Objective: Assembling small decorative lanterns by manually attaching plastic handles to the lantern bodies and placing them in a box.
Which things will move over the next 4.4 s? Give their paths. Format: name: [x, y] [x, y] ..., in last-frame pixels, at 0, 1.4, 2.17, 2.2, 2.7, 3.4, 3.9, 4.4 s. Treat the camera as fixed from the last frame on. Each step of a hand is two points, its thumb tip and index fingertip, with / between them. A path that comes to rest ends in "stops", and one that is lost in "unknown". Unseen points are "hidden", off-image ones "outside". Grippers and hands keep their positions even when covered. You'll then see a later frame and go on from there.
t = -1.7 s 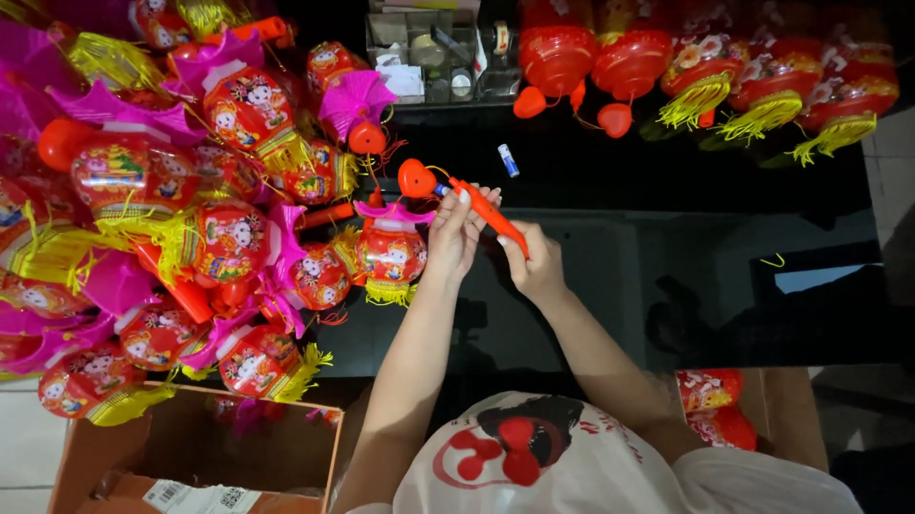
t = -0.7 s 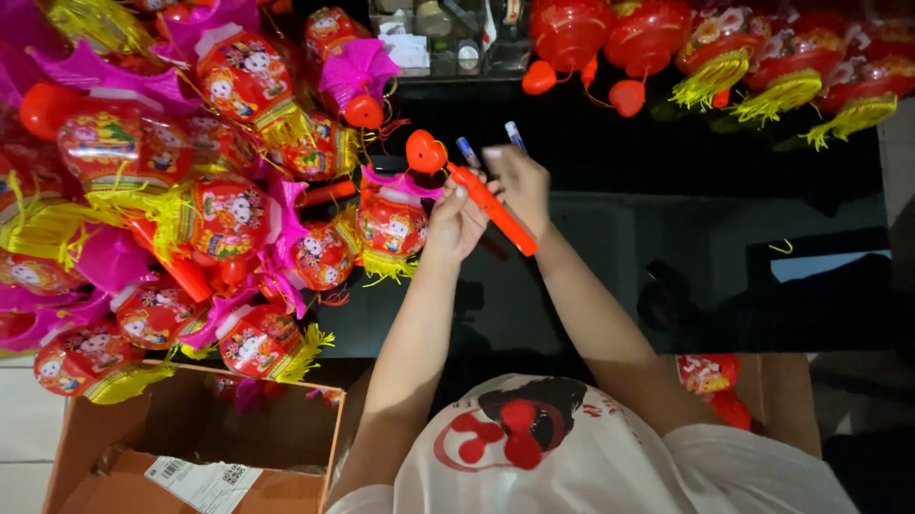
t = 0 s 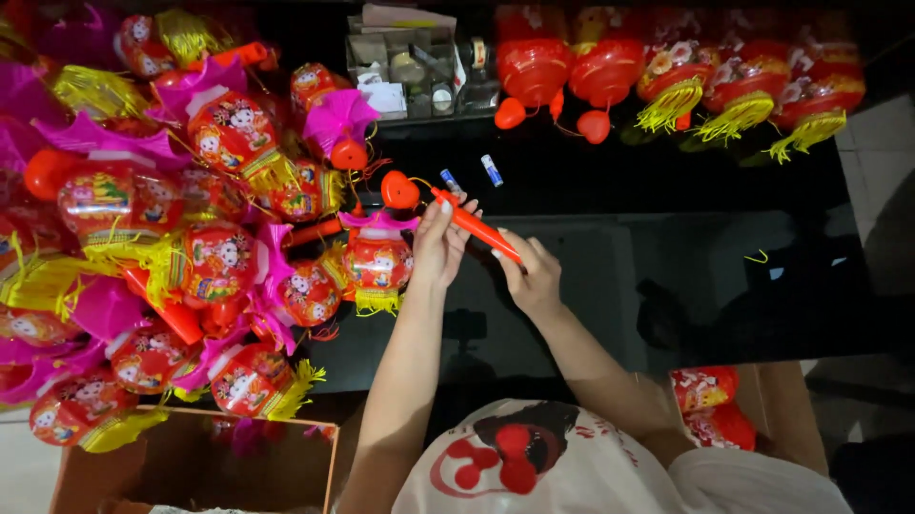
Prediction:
right hand: [497, 252]/[499, 234] [496, 245]/[502, 253] [496, 248]/[504, 260] [496, 248]/[503, 260] [494, 248]/[501, 255] [492, 247]/[500, 239] [489, 248]/[499, 249] [489, 250]/[498, 250]

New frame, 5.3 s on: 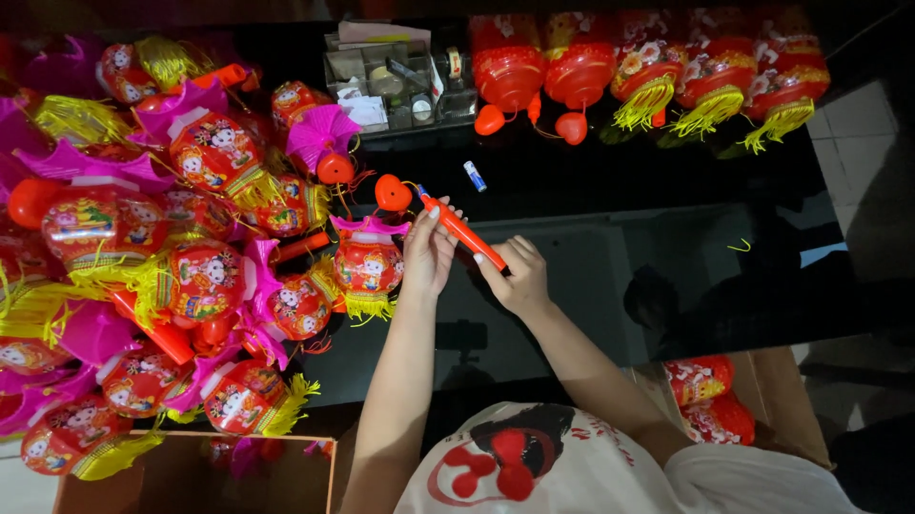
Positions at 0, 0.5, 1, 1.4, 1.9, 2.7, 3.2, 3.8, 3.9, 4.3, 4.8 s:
right hand: [476, 254]/[487, 259] [478, 252]/[486, 246] [476, 253]/[484, 250] [478, 252]/[486, 250] [479, 253]/[487, 250] [477, 255]/[486, 245] [480, 253]/[488, 251] [486, 250]/[491, 257] [483, 251]/[490, 255] [485, 248]/[494, 239] [488, 247]/[493, 247]

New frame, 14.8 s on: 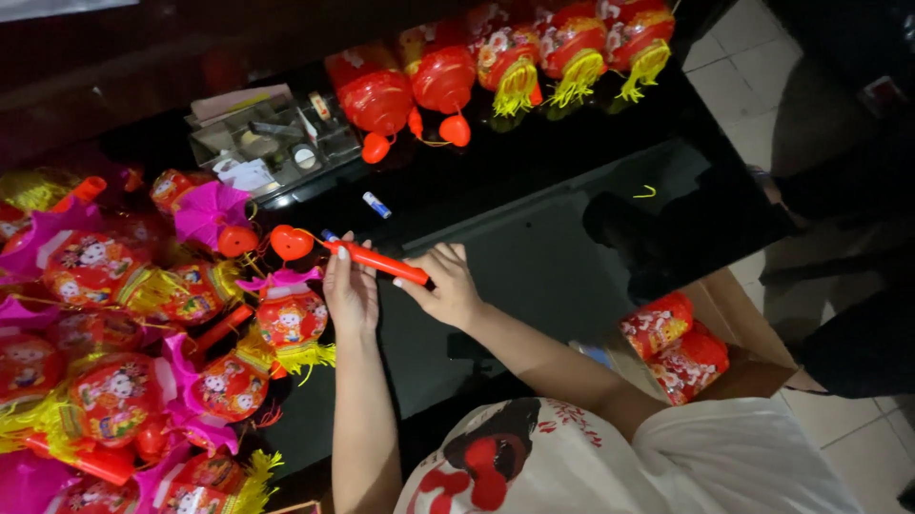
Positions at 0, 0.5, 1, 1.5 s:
red plastic lantern handle with heart ornament: [377, 261] [401, 256] [398, 258] [393, 257]
left hand: [342, 250]/[345, 240] [366, 243]/[367, 234] stops
right hand: [396, 281]/[406, 267] [425, 273]/[430, 262] stops

